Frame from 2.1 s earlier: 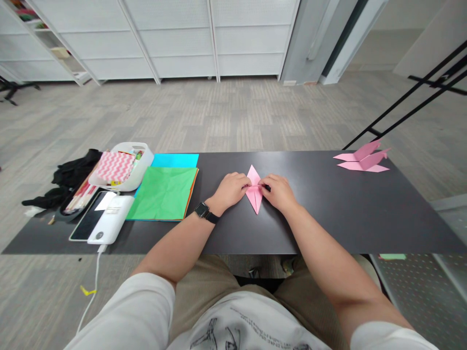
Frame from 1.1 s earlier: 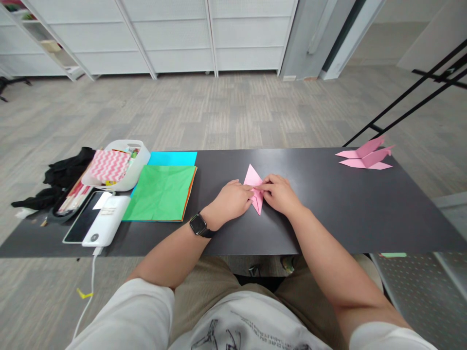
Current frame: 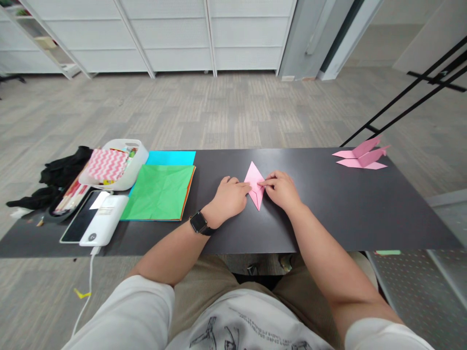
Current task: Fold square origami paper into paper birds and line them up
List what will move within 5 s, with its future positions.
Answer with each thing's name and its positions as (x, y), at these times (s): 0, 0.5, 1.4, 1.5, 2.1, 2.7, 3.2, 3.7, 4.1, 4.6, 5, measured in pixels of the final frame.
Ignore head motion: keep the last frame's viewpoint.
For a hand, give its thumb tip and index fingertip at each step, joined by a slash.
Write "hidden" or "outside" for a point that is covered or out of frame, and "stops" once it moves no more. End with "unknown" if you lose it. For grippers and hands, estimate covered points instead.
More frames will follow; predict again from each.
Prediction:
left hand: (244, 194)/(250, 192) (245, 184)/(247, 179) (249, 182)/(247, 183) (249, 181)/(247, 182) (245, 179)/(249, 179) (253, 187)/(251, 179) (246, 183)/(247, 188) (246, 187)/(255, 185) (252, 198)/(257, 182) (258, 210)/(255, 178) unknown
right hand: (266, 185)/(258, 185) (265, 185)/(256, 185) (263, 184)/(260, 184) (261, 185)/(261, 184) (258, 185)/(255, 181) (261, 187)/(260, 184) (262, 185)/(259, 180) (264, 183)/(259, 181) (262, 188)/(259, 181) (259, 203)/(259, 181) (261, 201)/(258, 188)

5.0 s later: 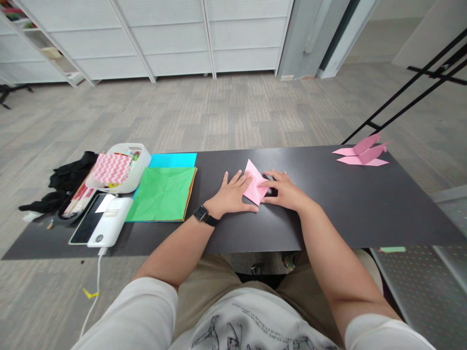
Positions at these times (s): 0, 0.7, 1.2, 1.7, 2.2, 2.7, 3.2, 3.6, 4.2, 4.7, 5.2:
pink folded origami paper: (255, 184) (256, 181) (256, 180) (254, 181) (255, 184) (256, 184) (260, 193) (259, 190) (256, 186) (253, 179) (252, 181)
right hand: (262, 200)/(258, 187) (264, 190)/(260, 191) (265, 186)/(262, 188) (263, 188)/(260, 182) (264, 189)/(258, 185) (269, 189)/(257, 184) (264, 189)/(256, 183) (267, 184)/(261, 178) (268, 177)/(269, 175) (269, 178)/(263, 172) (265, 183)/(259, 172)

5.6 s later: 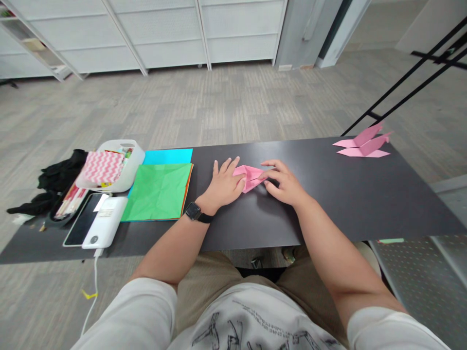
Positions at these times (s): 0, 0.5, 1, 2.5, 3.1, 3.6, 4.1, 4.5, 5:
left hand: (243, 180)/(246, 179) (249, 184)/(247, 183) (250, 186)/(248, 186) (248, 189)/(248, 185) (248, 189)/(249, 185) (251, 193)/(251, 177) (244, 185)/(244, 186) (242, 186)/(239, 187) (239, 170)/(240, 171)
right hand: (265, 183)/(258, 180) (269, 177)/(267, 178) (269, 174)/(267, 173) (264, 178)/(277, 159) (276, 168)/(288, 155) (265, 177)/(263, 177) stops

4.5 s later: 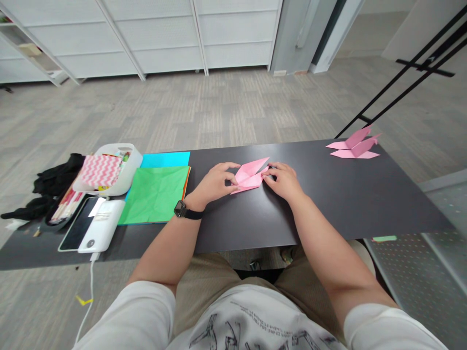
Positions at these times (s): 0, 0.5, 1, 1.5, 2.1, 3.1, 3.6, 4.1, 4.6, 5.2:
left hand: (239, 188)/(236, 189) (235, 172)/(236, 173) (237, 173)/(243, 176) (241, 186)/(250, 173) (243, 188)/(248, 187) (247, 189)/(250, 187) (241, 186)/(249, 179) (241, 185)/(248, 178) (242, 187)/(250, 182) (242, 186)/(244, 189)
right hand: (264, 177)/(262, 176) (262, 178)/(260, 176) (256, 184)/(252, 177) (256, 182)/(251, 174) (255, 181)/(253, 171) (251, 190)/(254, 178) (249, 197)/(253, 177) (248, 201)/(252, 176) (256, 182)/(254, 177) (252, 188)/(248, 179)

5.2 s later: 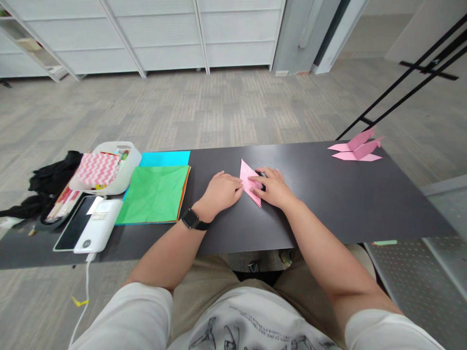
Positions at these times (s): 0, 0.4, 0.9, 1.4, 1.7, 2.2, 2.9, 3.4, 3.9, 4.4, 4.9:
left hand: (242, 188)/(244, 190) (241, 187)/(245, 183) (243, 175)/(245, 166) (240, 170)/(243, 160) (238, 167)/(239, 156) (241, 180)/(244, 167) (252, 196)/(247, 176) (257, 203)/(249, 178) (262, 212)/(259, 186) (261, 218)/(265, 205) (262, 222)/(267, 209)
right hand: (252, 189)/(248, 180) (252, 190)/(249, 181) (251, 190)/(248, 181) (251, 190)/(248, 180) (252, 190)/(249, 180) (253, 187)/(248, 180) (257, 183)/(248, 180) (257, 183)/(248, 179) (257, 184)/(249, 180) (261, 182)/(250, 178) (262, 182)/(252, 175)

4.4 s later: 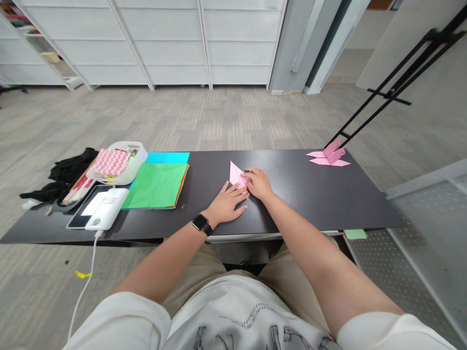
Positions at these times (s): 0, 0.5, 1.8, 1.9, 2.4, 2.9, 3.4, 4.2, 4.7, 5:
left hand: (246, 207)/(250, 197) (246, 210)/(251, 200) (235, 182)/(235, 178) (234, 181)/(234, 178) (233, 179)/(233, 178) (231, 178)/(232, 180) (231, 178)/(231, 180) (231, 177)/(229, 179) (228, 177)/(234, 180) (227, 179)/(234, 182)
right hand: (249, 180)/(240, 176) (249, 179)/(242, 174) (241, 169)/(238, 169) (239, 176)/(236, 173) stops

